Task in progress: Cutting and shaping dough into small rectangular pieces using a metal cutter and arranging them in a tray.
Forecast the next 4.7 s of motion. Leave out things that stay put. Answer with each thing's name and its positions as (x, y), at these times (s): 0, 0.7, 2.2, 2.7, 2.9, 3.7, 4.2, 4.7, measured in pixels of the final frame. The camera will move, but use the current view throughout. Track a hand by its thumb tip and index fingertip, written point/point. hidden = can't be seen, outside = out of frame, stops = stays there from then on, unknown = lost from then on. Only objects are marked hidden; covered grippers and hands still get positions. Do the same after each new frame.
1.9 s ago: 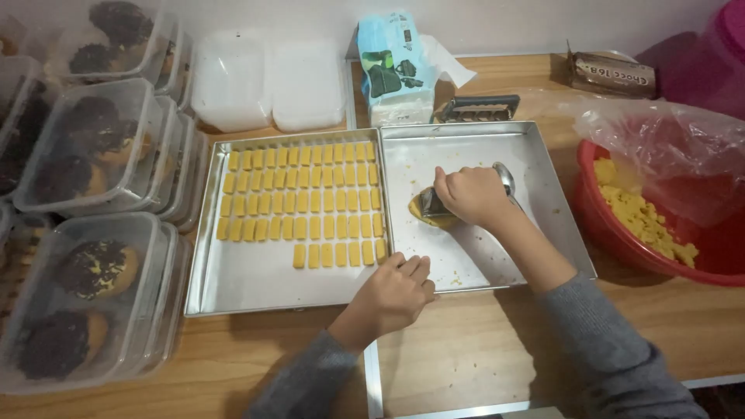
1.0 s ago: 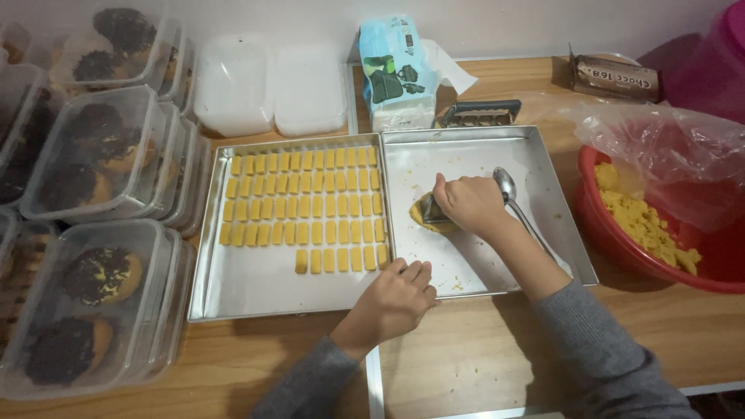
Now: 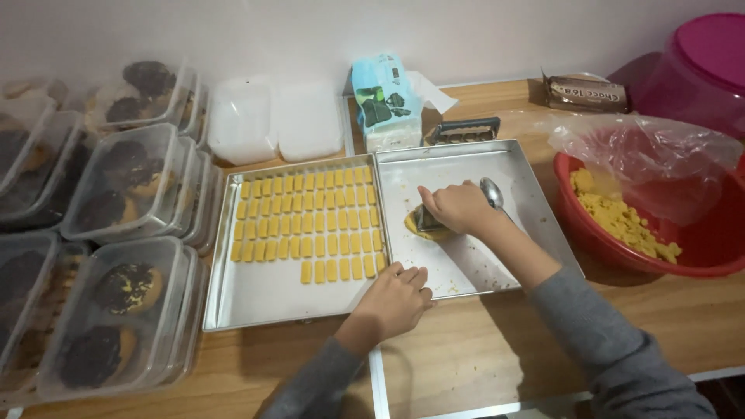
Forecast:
metal dough cutter with black handle: (433, 219) (437, 208) (419, 175) stops
metal spoon: (498, 206) hidden (506, 217) (511, 197) (526, 179) (490, 182) (489, 185) (496, 182)
right hand: (424, 190)/(443, 214) (439, 181)/(454, 204) (510, 227)/(523, 223) (496, 201)/(506, 200) (506, 181)/(520, 179) (479, 185)/(487, 181) (483, 188)/(488, 183) (486, 185)/(492, 181)

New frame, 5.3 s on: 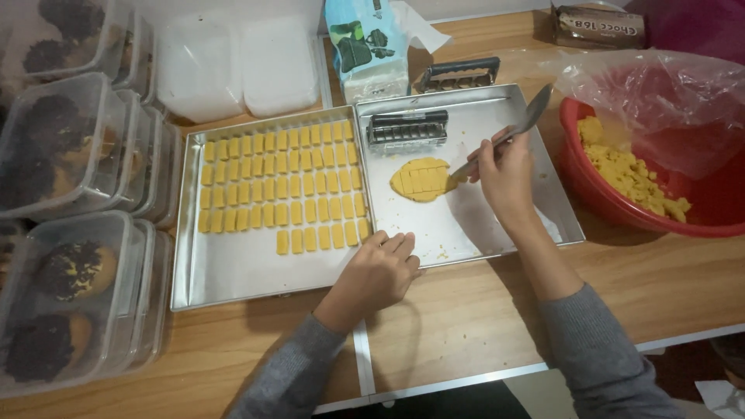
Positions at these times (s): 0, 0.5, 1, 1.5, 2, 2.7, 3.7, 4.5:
metal spoon: (503, 140) (507, 137) (496, 137) (474, 161) (472, 162) (458, 172) (460, 176) (479, 166)
right hand: (485, 141)/(493, 135) (489, 142)/(494, 136) (482, 141)/(488, 139) (465, 164)/(467, 168) (464, 167)/(465, 163) (454, 178)/(450, 175) (456, 175)/(453, 179) (462, 173)/(456, 172)

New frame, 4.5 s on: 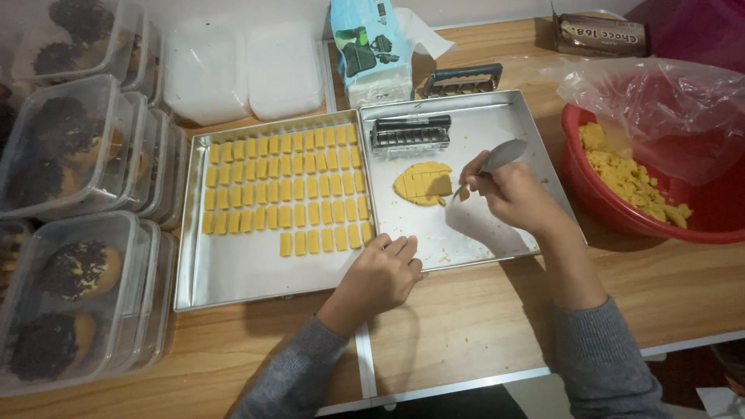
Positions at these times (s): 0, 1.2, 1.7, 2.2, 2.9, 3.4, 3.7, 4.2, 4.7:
metal spoon: (481, 171) (473, 163) (455, 175) (455, 175) (450, 177) (447, 176) (446, 175) (436, 184) (434, 169)
short yellow dough scrap: hidden hidden hidden (428, 205) (428, 205) (428, 205) (427, 208) (420, 212) (417, 216)
right hand: (465, 177)/(459, 176) (469, 169)/(467, 167) (456, 180)/(452, 180) (456, 182)/(452, 182) (450, 186)/(443, 187) (449, 184)/(443, 184) (445, 186)/(441, 185) (436, 192)/(432, 189) (426, 177)/(427, 169)

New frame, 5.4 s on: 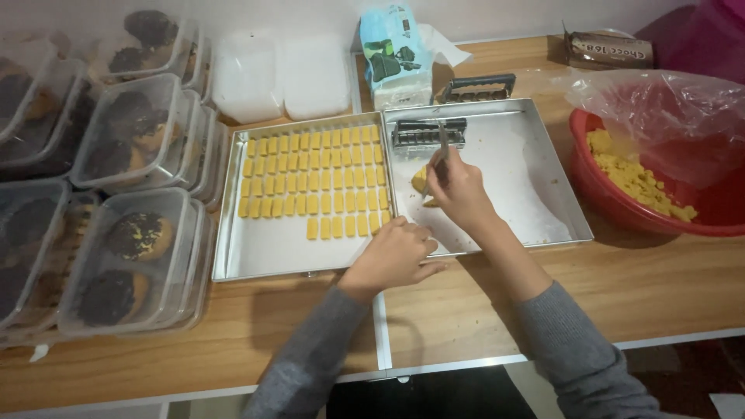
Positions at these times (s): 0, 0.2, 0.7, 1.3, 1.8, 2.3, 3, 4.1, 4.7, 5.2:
metal spoon: (440, 161) (444, 158) (442, 159) (444, 155) (446, 151) (445, 144) (448, 145) (455, 144) (462, 143) (476, 138)
long curved yellow dough scrap: hidden hidden hidden hidden hidden hidden hidden (439, 161) (442, 156) (452, 153)
right hand: (431, 170)/(432, 165) (434, 169)/(436, 162) (434, 167)/(435, 161) (432, 162)/(433, 156) (436, 158)/(436, 153) (439, 151)/(438, 145) (442, 151)/(441, 148) (451, 152)/(451, 147) (455, 151)/(456, 147) (467, 147)/(470, 142)

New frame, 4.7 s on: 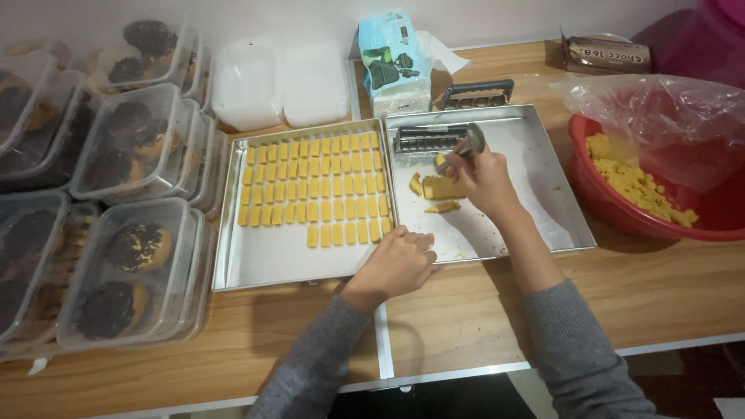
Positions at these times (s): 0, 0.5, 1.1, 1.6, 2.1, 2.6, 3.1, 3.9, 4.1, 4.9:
metal spoon: (461, 150) (475, 145) (517, 133) (517, 163) (484, 186) (491, 181) (484, 177) (493, 175) (491, 178) (510, 171)
short yellow dough scrap: (442, 207) (442, 207) (442, 207) (442, 207) (442, 207) (447, 206) (466, 210) stops
long curved yellow dough scrap: (441, 163) (452, 160) (467, 159) stops
right hand: (454, 158)/(455, 154) (466, 153)/(469, 149) (511, 137)/(514, 133) (508, 168)/(513, 166) (466, 189)/(462, 188) (474, 185)/(473, 192) (474, 185)/(471, 189) (481, 180)/(478, 183) (476, 177)/(474, 182) (494, 166)/(488, 177)

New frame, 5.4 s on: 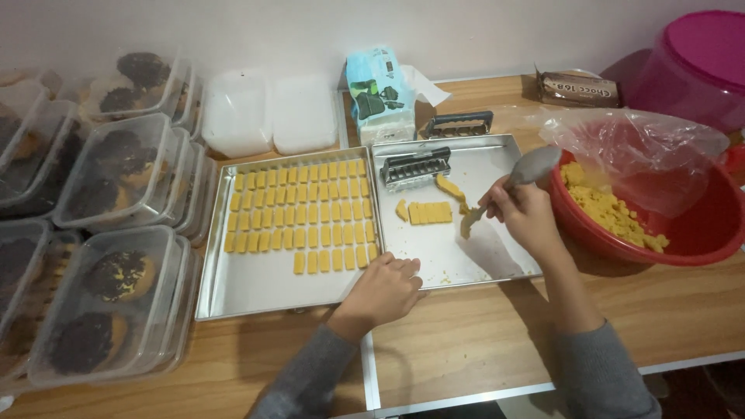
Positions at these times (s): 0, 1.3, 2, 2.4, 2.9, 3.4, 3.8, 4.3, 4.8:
metal spoon: (508, 189) (475, 265) (468, 263) (470, 262) (470, 261) (473, 261) (469, 250) (468, 252) (461, 275)
small rectangular dough piece: (447, 212) (447, 212) (447, 212) (447, 212) (446, 212) (446, 210) (446, 210) (442, 202) (415, 230)
left hand: (427, 294)/(415, 286) (427, 293)/(414, 288) (427, 293)/(416, 288) (428, 293)/(413, 289) (427, 292)/(414, 290) (427, 293)/(413, 289) (429, 293)/(413, 290) (438, 301)/(416, 288) (415, 252)/(423, 225)
right hand: (493, 187)/(488, 198) (462, 268)/(457, 258) (460, 271)/(454, 261) (461, 268)/(453, 257) (459, 268)/(454, 260) (461, 269)/(454, 254) (457, 269)/(453, 237) (454, 262)/(446, 238) (447, 281)/(438, 269)

